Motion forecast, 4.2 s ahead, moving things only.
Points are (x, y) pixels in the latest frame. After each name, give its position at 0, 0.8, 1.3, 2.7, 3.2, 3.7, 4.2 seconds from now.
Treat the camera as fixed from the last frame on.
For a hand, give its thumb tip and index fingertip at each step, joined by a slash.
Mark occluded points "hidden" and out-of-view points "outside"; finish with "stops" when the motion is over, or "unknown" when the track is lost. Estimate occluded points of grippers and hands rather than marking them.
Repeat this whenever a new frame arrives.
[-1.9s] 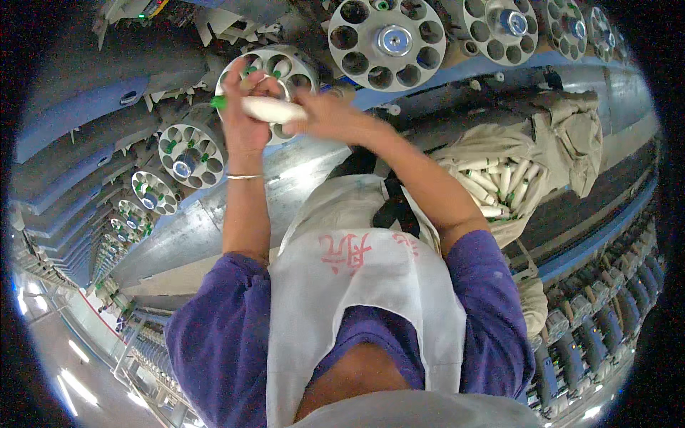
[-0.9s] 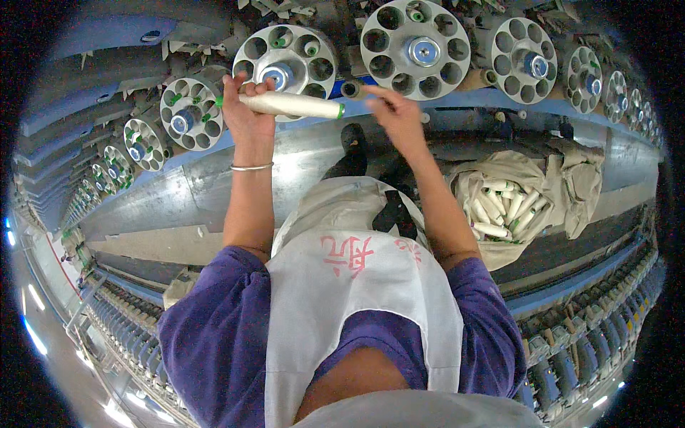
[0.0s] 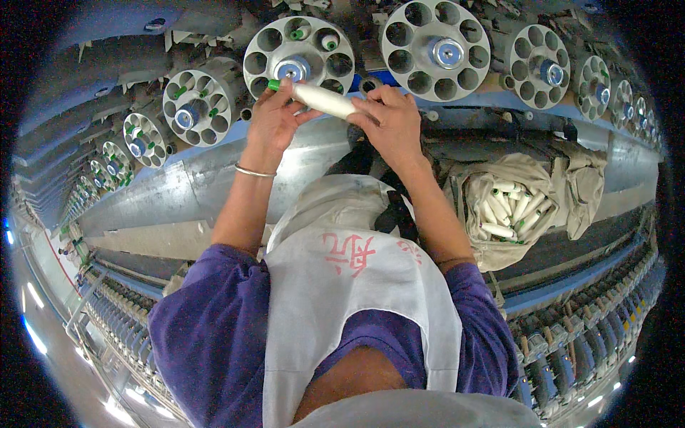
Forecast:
white yarn bobbin with green tube: (323, 101) (293, 112) (288, 86) (272, 111) (276, 92) (318, 58) (403, 87)
left hand: (286, 80)/(293, 80) (263, 60)/(269, 63) (223, 54)/(240, 50) (224, 77)/(239, 76) (220, 62)/(237, 63) (295, 40)/(301, 41) (232, 72)/(235, 66)
right hand: (355, 117)/(359, 102) (303, 128)/(311, 122) (399, 100)/(393, 91) (473, 102)/(475, 111) (451, 96)/(448, 93) (381, 70)/(370, 77) (457, 120)/(454, 110)

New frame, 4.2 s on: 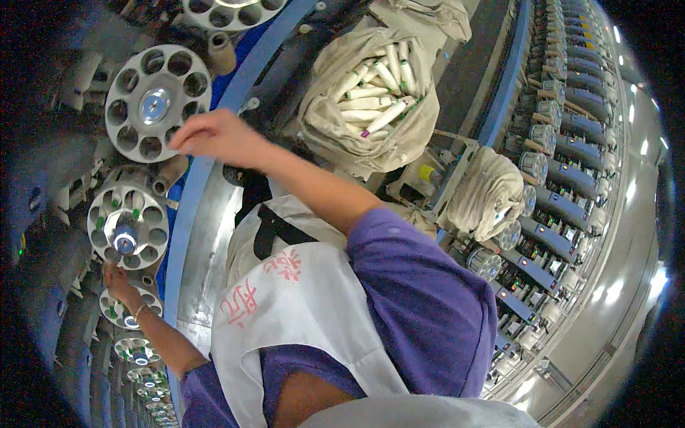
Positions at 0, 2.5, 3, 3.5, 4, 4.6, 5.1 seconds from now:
bunch of white yarn bobbins with green tubes: hidden (244, 90) (260, 72) (308, 62) (346, 53) (271, 104) (180, 152)
left hand: (115, 266)/(114, 260) (180, 93)/(196, 90) (186, 106)/(198, 97) (220, 89)/(236, 81) (258, 71)/(273, 71) (223, 132)/(223, 123) (149, 166)/(148, 164)
right hand: (190, 149)/(183, 146) (295, 71)/(291, 58) outside/(373, 1) (358, 6)/(351, 9) (341, 22)/(303, 14) (366, 20)/(364, 19) (264, 61)/(263, 75)

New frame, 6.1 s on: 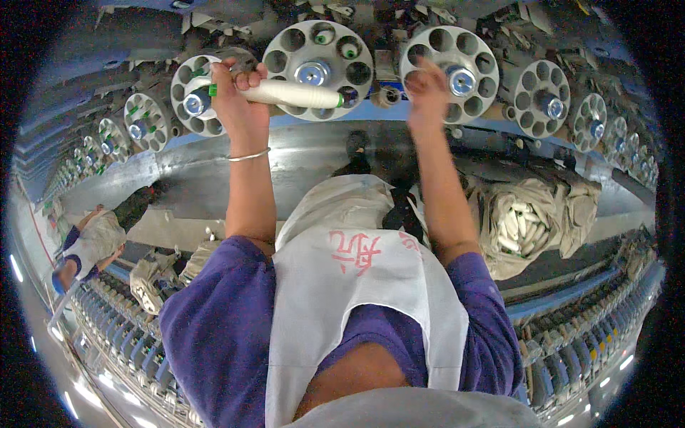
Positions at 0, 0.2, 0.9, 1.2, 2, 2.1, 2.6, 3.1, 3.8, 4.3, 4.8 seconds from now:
bunch of white yarn bobbins with green tubes: (287, 94) (290, 94) (365, 83) hidden hidden hidden hidden hidden hidden hidden hidden
bunch of white yarn bobbins with green tubes: hidden hidden hidden hidden (505, 209) (503, 209) (522, 224) (547, 242) (556, 240) (550, 244) (520, 291)
left hand: (210, 68)/(230, 64) (215, 61)/(236, 62) (248, 87)/(248, 81) (298, 61)/(291, 40) (506, 222)/(505, 217) (505, 220)/(503, 215) (512, 220)/(512, 219) (563, 243)/(558, 241) (580, 230)/(572, 229) (582, 231)/(572, 231) (551, 285)/(543, 279)
right hand: (405, 77)/(408, 61) (352, 91)/(361, 68) (433, 126)/(423, 116) (482, 184)/(478, 182) (520, 226)/(521, 223) (523, 219)/(522, 218) (545, 235)/(547, 232) (552, 241)/(550, 227) (519, 291)/(517, 288) (503, 307)/(505, 302) (474, 306)/(485, 308)

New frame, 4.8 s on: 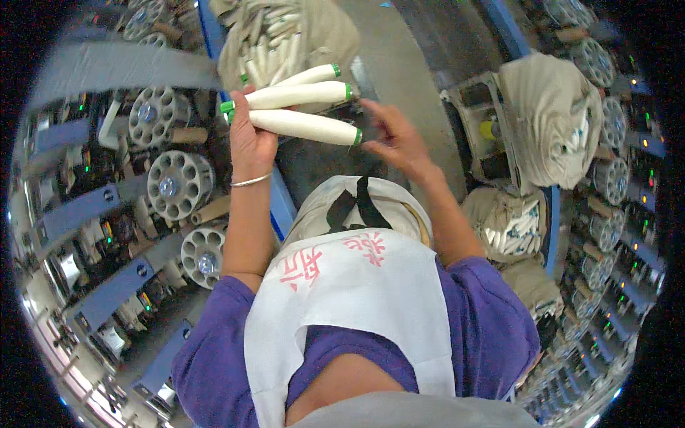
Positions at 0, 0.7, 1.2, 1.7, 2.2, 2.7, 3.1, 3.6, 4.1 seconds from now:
bunch of white yarn bobbins with green tubes: (296, 101) (468, 118) (474, 131) (452, 110) (440, 120) (262, 169) (186, 268) (183, 273) (161, 281)
left hand: (233, 95)/(253, 89) (410, 65)/(421, 70) (447, 70)/(452, 78) (427, 55)/(432, 63) (403, 97)/(402, 94) (284, 131)/(273, 130) (182, 257)/(185, 258) (187, 273)/(191, 271) (203, 272)/(210, 267)
right hand: (375, 142)/(369, 118) (537, 226)/(534, 221) (491, 221)/(483, 220) (462, 194)/(445, 190) (440, 164)/(426, 172) (342, 155)/(342, 165) (215, 225)/(222, 227) (199, 241)/(203, 242) (162, 257)/(174, 267)

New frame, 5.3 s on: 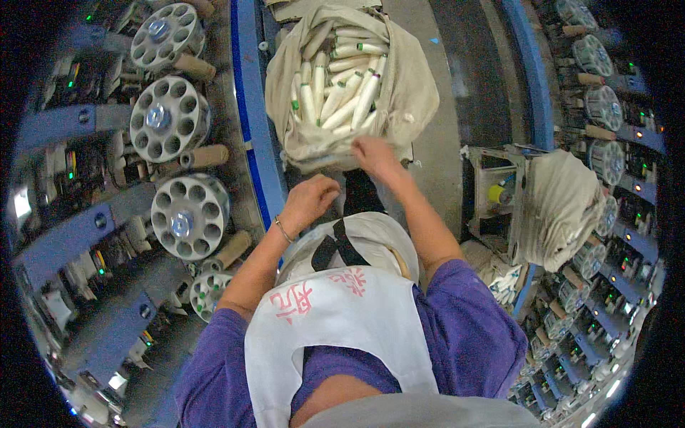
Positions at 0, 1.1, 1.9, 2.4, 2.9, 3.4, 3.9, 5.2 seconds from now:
bunch of white yarn bobbins with green and purple tubes: hidden (377, 120) (306, 114) (290, 73) (265, 126) (232, 170) (198, 193) (196, 230)
white yarn bobbin with purple tube: hidden (324, 114) (298, 151) (268, 93) (245, 147) (223, 198) (191, 220) (218, 250)
left hand: (334, 192)/(334, 184) (318, 121)/(325, 107) (292, 79)/(308, 80) (231, 26)/(250, 33) (200, 118)/(215, 115) (177, 181)/(189, 173) (155, 218)/(163, 209) (189, 252)/(188, 250)
right hand: (354, 151)/(356, 147) (380, 136)/(380, 125) (345, 154)/(354, 148) (508, 95)/(510, 104) (295, 75)/(292, 76) (324, 88)/(319, 77) (348, 57)/(354, 60) (159, 224)/(174, 233)

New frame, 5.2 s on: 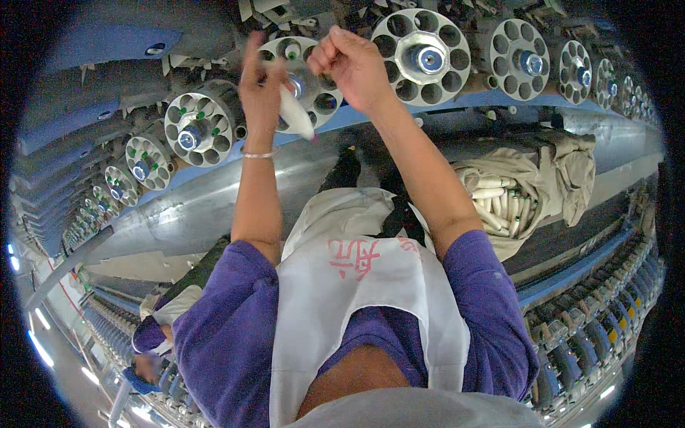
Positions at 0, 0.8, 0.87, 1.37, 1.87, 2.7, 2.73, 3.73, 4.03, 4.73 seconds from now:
white yarn bobbin with purple tube: (295, 111) (305, 167) (330, 183) (477, 208) (497, 192) stops
white yarn bobbin with green tube: hidden hidden hidden hidden (492, 166) (317, 139) (320, 140) (316, 98) hidden hidden
left hand: (283, 68)/(280, 59) (310, 108)/(315, 98) (350, 126)/(354, 121) (501, 203)/(496, 187) (505, 129)/(504, 127) (270, 96)/(282, 98) (272, 96)/(284, 98) (298, 75)/(300, 77) (313, 115)/(324, 102) (444, 127)/(446, 116)
right hand: (341, 30)/(328, 58) (408, 173)/(410, 165) (424, 179)/(425, 170) (510, 226)/(516, 226) (496, 217)/(496, 213) (425, 141)/(436, 129) (410, 132)/(425, 115) (398, 97)/(392, 94) (361, 98)/(341, 94) (510, 212)/(515, 210)

